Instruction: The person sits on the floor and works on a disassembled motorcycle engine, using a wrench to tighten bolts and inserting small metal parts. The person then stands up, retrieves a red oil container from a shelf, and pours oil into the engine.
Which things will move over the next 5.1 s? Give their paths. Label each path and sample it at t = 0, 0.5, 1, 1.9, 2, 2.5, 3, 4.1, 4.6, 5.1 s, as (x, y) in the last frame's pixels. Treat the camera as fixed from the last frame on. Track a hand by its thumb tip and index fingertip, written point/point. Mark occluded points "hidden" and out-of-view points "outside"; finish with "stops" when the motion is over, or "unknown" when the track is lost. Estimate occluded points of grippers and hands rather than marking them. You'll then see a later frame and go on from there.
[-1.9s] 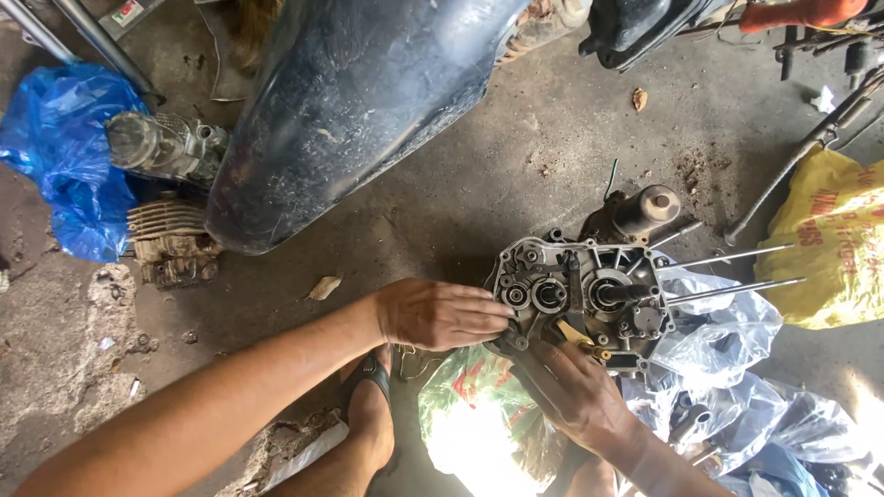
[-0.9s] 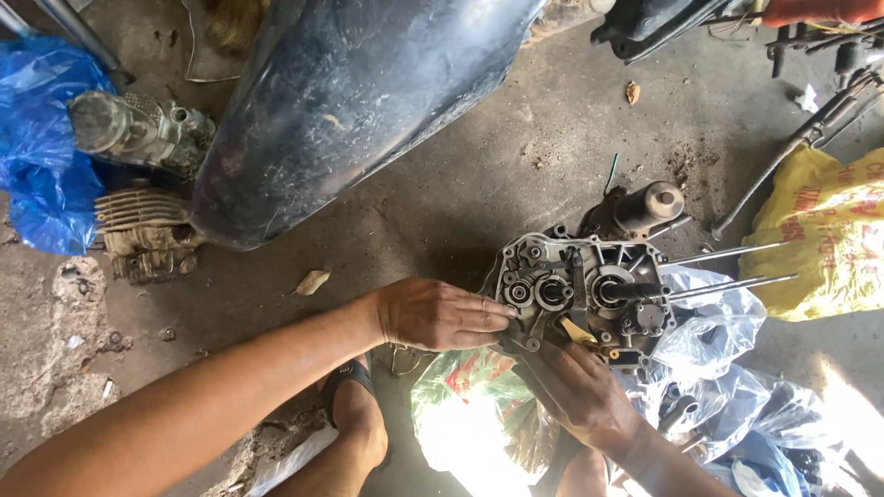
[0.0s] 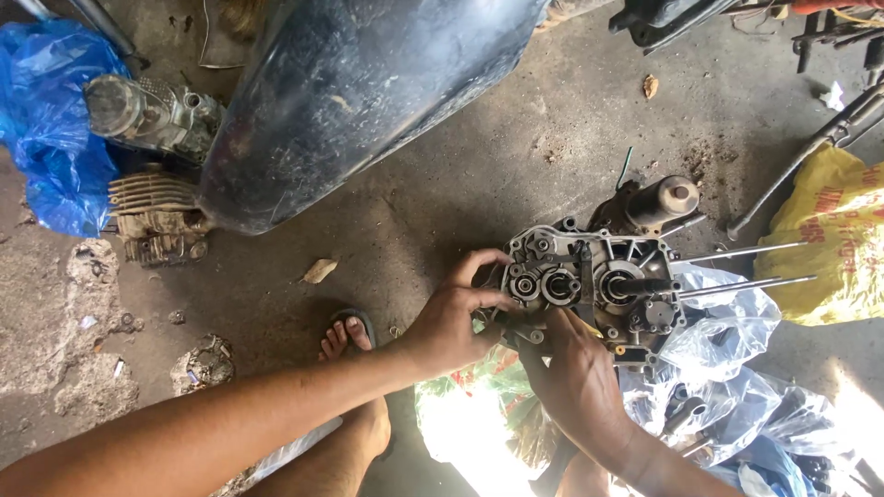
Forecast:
left hand: (503, 335)/(516, 318) (504, 337)/(514, 298) (503, 331)/(521, 304) (505, 327)/(505, 258) (503, 326)/(502, 259) (509, 314)/(502, 255) stops
right hand: (528, 333)/(534, 324) (514, 334)/(529, 327) (525, 332)/(534, 318) (523, 329)/(536, 316) (522, 328)/(535, 317) (522, 322)/(538, 313) (522, 326)/(536, 318) (526, 328)/(526, 317) (528, 317)/(530, 306) (530, 316)/(530, 304)

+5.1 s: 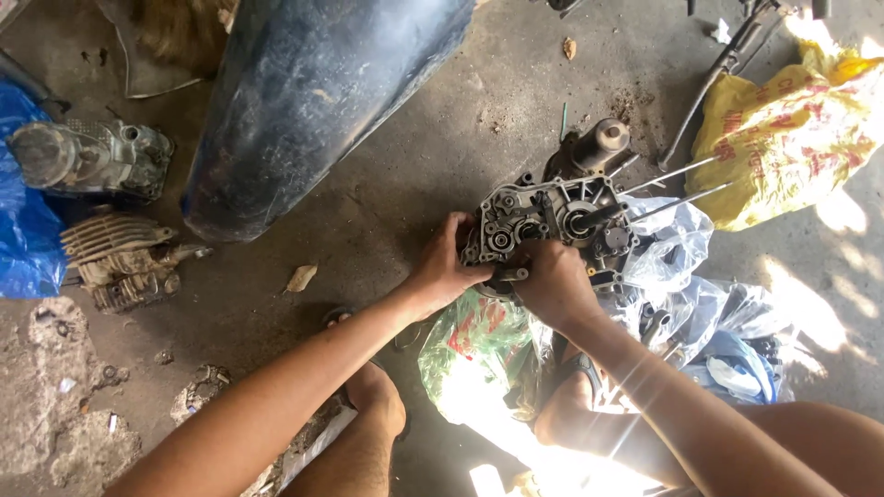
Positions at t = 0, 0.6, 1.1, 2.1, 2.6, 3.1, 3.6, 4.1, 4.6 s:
silver L-shaped socket wrench: hidden hidden hidden hidden hidden hidden (613, 317) (623, 315) (641, 309)
dark flat metal tool: hidden hidden hidden hidden hidden hidden (545, 299) (548, 303) (580, 291)
left hand: (494, 274)/(472, 223) (488, 283)/(468, 224) (492, 283)/(470, 217) (498, 286)/(502, 265) (505, 304)/(503, 266) (492, 308)/(495, 277) (487, 303)/(505, 277) (474, 296)/(497, 272) (495, 295)/(496, 263)
right hand: (511, 272)/(509, 262) (512, 271)/(512, 264) (537, 301)/(536, 294) unknown

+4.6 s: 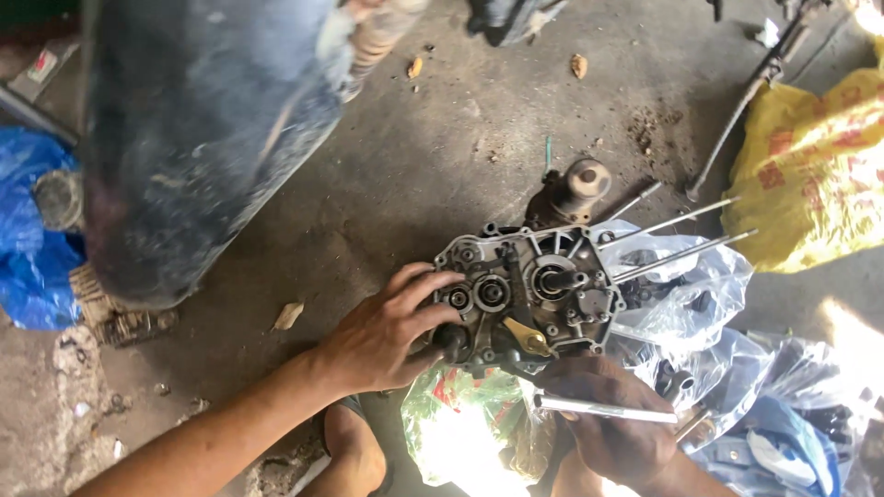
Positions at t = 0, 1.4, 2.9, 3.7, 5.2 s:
silver L-shaped socket wrench: (605, 409) (691, 408) hidden hidden (475, 244)
dark flat metal tool: (532, 376) (595, 378) (651, 427) (655, 440) hidden
left hand: (446, 364)/(451, 326) (460, 362)/(447, 307) (508, 287)/(485, 279) (460, 309)/(437, 289) (507, 265)/(533, 200)
right hand: (560, 384)/(556, 374) (637, 391)/(631, 374) (610, 396)/(618, 392) (662, 463)/(661, 460) (489, 280)/(493, 258)

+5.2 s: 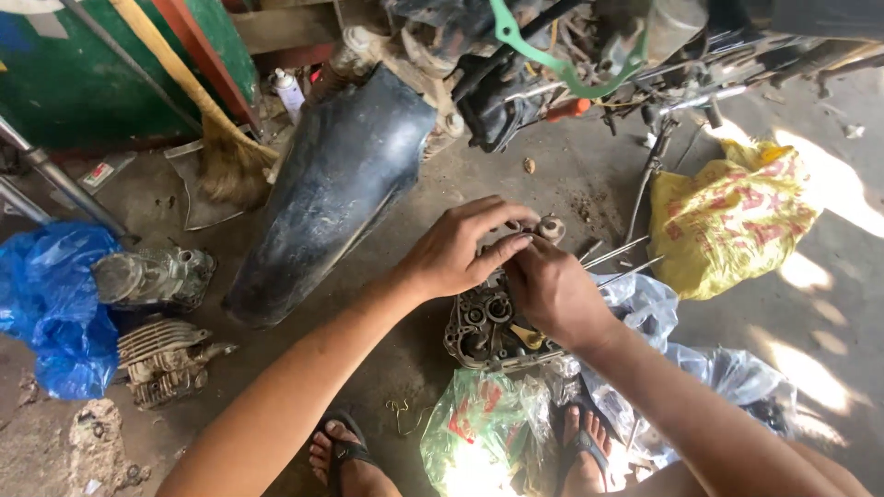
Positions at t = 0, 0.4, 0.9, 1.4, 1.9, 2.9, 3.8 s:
silver L-shaped socket wrench: (500, 243) (476, 247) (455, 249) (388, 241) (404, 265) (437, 264) (445, 266)
long T-handle socket wrench: hidden hidden hidden hidden hidden (574, 260) (635, 271)
left hand: (524, 241)/(530, 212) (483, 267)/(492, 232) (464, 267)/(467, 261) (392, 236)/(396, 244) (414, 272)/(416, 273) (459, 281)/(464, 275) (463, 280)/(468, 277)
right hand: (507, 268)/(507, 257) (492, 253)/(493, 242) (524, 245)/(544, 232) outside (580, 482)/(581, 480) (572, 267)/(566, 258) (672, 310)/(678, 312)

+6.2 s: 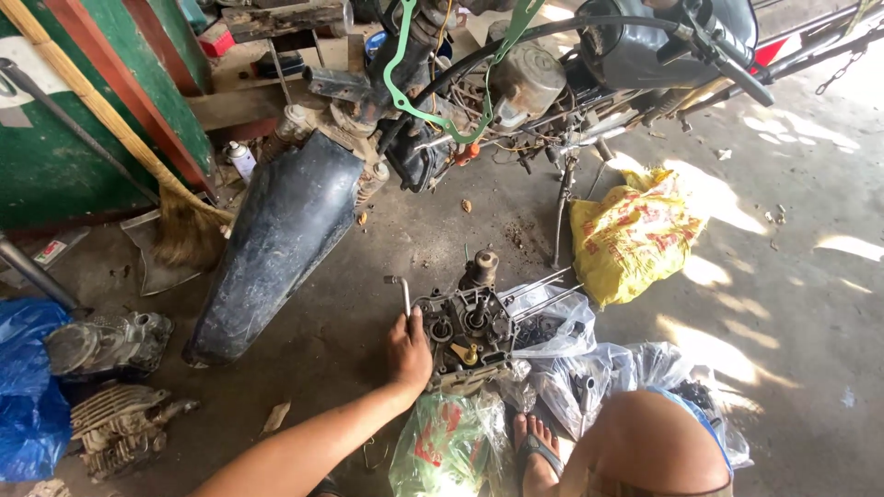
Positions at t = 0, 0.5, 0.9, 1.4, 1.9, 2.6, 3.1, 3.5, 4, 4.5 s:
silver L-shaped socket wrench: (406, 301) (411, 300) (395, 290) (394, 268) (414, 270) (420, 276) stops
long T-handle socket wrench: hidden hidden hidden (762, 337) (480, 258) (453, 292) (481, 256) (507, 224) (483, 261) (459, 298)
left hand: (415, 311)/(412, 316) (419, 313)/(422, 332) (405, 297)/(413, 316) (409, 268)/(412, 264) (427, 279)/(426, 278) (429, 285)/(426, 284) (431, 289)/(428, 289) (426, 286)/(424, 288) (422, 287)/(423, 283) (429, 290)/(426, 286)

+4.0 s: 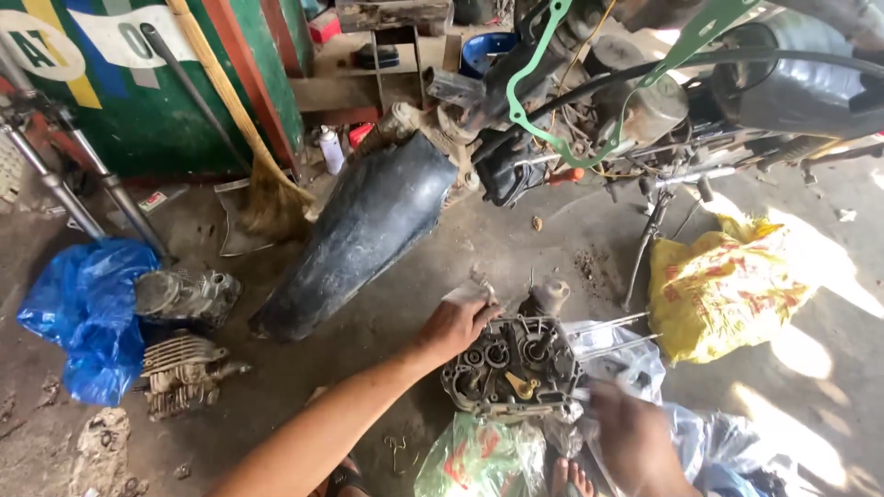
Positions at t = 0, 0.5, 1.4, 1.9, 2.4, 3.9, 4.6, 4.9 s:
silver L-shaped socket wrench: (488, 295) (489, 299) (486, 294) (484, 296) (485, 296) (507, 306) hidden hidden
long T-handle socket wrench: (562, 295) (529, 329) (524, 333) (531, 333) (629, 270) hidden hidden hidden
left hand: (490, 309)/(490, 304) (497, 313)/(492, 308) (493, 310)/(489, 308) (492, 312)/(489, 308) (494, 315)/(491, 307) (491, 277)/(507, 278) (504, 329)/(500, 323) (542, 365)/(538, 349)
right hand: (615, 387)/(603, 384) (577, 393)/(588, 399) (609, 395)/(602, 397) (576, 383)/(577, 400) (635, 396)/(626, 397) (558, 459)/(572, 461) (565, 459)/(576, 458) (616, 384)/(626, 359)

